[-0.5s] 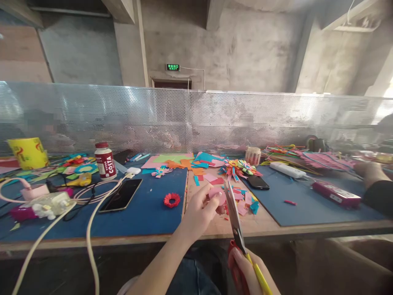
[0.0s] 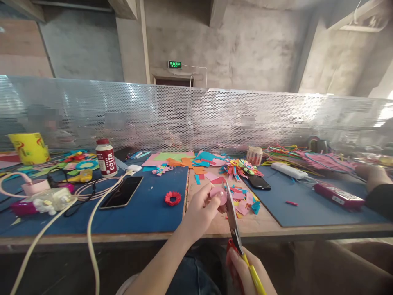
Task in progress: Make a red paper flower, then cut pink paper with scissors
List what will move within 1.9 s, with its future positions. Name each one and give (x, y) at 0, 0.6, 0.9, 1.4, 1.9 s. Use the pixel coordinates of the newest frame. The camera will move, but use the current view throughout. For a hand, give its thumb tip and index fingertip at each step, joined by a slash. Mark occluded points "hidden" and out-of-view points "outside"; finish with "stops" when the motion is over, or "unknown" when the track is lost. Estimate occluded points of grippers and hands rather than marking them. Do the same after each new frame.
small pink paper piece: (219, 195) (219, 196) (219, 195) (218, 194) (216, 186)
left hand: (223, 193)/(219, 204) (222, 195)/(219, 204) (223, 195)/(220, 205) (223, 193)/(220, 203) (223, 189)/(220, 192)

